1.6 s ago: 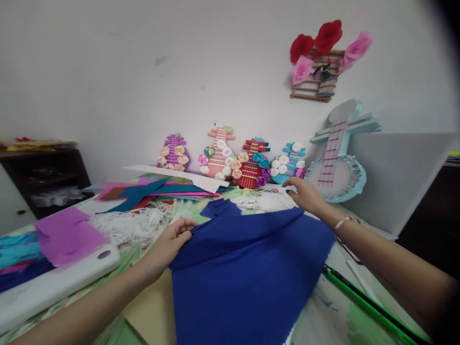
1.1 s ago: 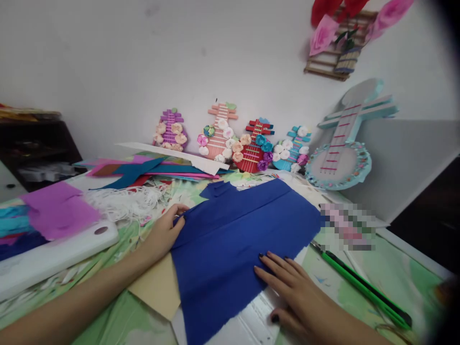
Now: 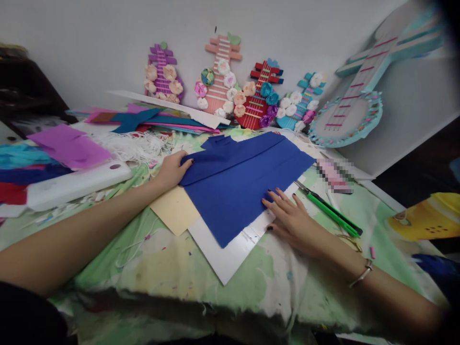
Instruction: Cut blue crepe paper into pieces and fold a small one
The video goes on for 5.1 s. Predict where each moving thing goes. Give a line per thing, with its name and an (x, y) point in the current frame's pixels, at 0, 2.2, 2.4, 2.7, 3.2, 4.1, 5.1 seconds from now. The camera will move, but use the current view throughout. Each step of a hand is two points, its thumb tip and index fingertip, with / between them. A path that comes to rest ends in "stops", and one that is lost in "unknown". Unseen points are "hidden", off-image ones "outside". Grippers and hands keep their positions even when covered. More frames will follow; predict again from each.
beige square card template: (175, 210) (156, 211) (177, 213) (219, 218) (230, 211) (221, 215) (218, 215)
left hand: (192, 160)/(189, 163) (147, 196)/(137, 207) (161, 195)/(151, 209) (217, 189)/(215, 199) (208, 236)/(203, 197) (214, 276)/(217, 254) (212, 277)/(217, 253)

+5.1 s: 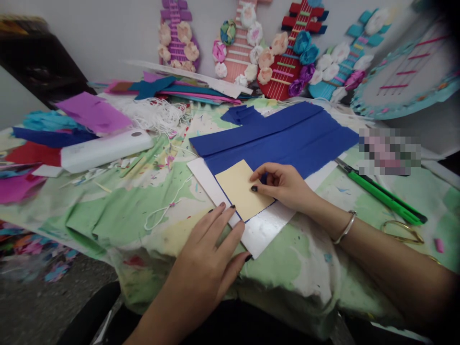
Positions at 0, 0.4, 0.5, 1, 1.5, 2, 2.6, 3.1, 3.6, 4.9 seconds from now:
left hand: (242, 250)/(247, 226) (242, 251)/(246, 226) (242, 252)/(246, 227) (244, 252)/(243, 223) (243, 250)/(243, 220) (242, 250)/(243, 222) (242, 250)/(243, 222) (242, 250)/(243, 222) (241, 245)/(248, 218) (245, 209)/(250, 195)
right hand: (254, 186)/(252, 181) (253, 187)/(252, 183) (254, 186)/(251, 183) (255, 184)/(251, 184) (255, 185)/(250, 185) (255, 186)/(251, 185) (255, 186)/(251, 186) (255, 186)/(252, 186) (256, 186)/(251, 186) (365, 181)/(369, 183)

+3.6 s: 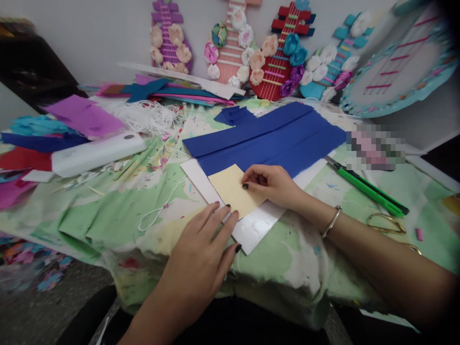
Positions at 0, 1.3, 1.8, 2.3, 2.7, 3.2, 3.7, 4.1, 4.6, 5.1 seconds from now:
green utility knife: (368, 188) (370, 185) (402, 167) (341, 176) (296, 183) (277, 180) (300, 162) (318, 156) (279, 121) (309, 128)
left hand: (233, 241)/(240, 216) (238, 207)/(243, 194) (241, 212)/(249, 191) (250, 208)/(251, 191) (254, 200)/(253, 190) (252, 197)/(253, 188) (254, 203)/(253, 192) (254, 205)/(253, 192) (253, 201)/(253, 191) (254, 201)/(253, 191)
right hand: (248, 185)/(244, 185) (352, 177)/(356, 179) (399, 138)/(398, 158) unknown

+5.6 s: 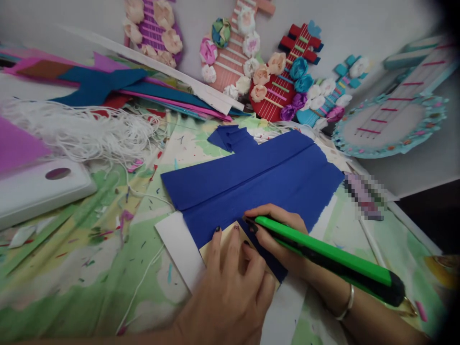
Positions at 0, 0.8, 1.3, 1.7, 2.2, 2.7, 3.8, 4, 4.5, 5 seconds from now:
green utility knife: (323, 257) (325, 262) (322, 261) (322, 262) (323, 270) (322, 270) (327, 274) (329, 275) stops
left hand: (262, 287)/(262, 265) (260, 284)/(260, 266) (255, 285)/(259, 254) (256, 284)/(258, 258) stops
right hand: (262, 225)/(248, 217) (262, 230)/(246, 220) (260, 232)/(244, 223) (259, 233)/(244, 224) (258, 233)/(243, 225) (258, 234)/(243, 225) (259, 236)/(245, 228) stops

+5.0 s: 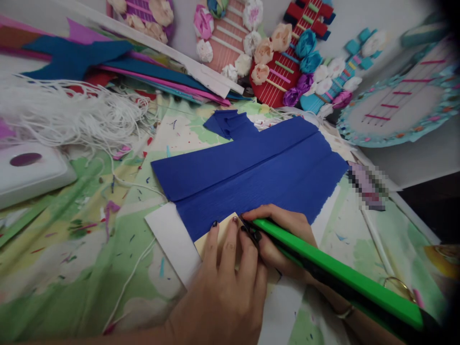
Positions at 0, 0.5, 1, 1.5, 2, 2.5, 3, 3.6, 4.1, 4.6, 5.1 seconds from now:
green utility knife: (336, 274) (341, 282) (344, 283) (346, 278) (330, 268) (327, 268) (339, 277) (345, 284) (344, 290) (346, 293) (349, 294)
right hand: (259, 230)/(244, 222) (263, 232)/(246, 226) (263, 235)/(248, 227) (266, 234)/(250, 228) (257, 228)/(244, 217) (256, 228)/(241, 217) (262, 232)/(247, 223) (264, 235)/(248, 229) (262, 236)/(247, 228) (263, 237)/(250, 231) (264, 238)/(252, 233)

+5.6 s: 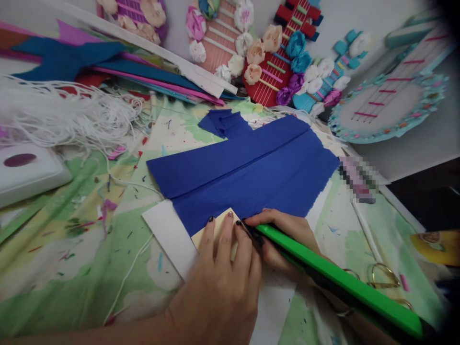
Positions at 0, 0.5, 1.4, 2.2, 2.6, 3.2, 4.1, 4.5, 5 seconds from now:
green utility knife: (339, 279) (348, 279) (346, 279) (341, 286) (342, 285) (347, 287) (348, 291) (350, 295) (354, 298)
right hand: (261, 232)/(248, 227) (264, 235)/(250, 232) (268, 237)/(252, 234) (262, 239)/(252, 234) (264, 240)/(254, 238) (269, 243)/(256, 240) (270, 248)/(254, 239) (273, 247)/(257, 240) (277, 251)/(259, 243)

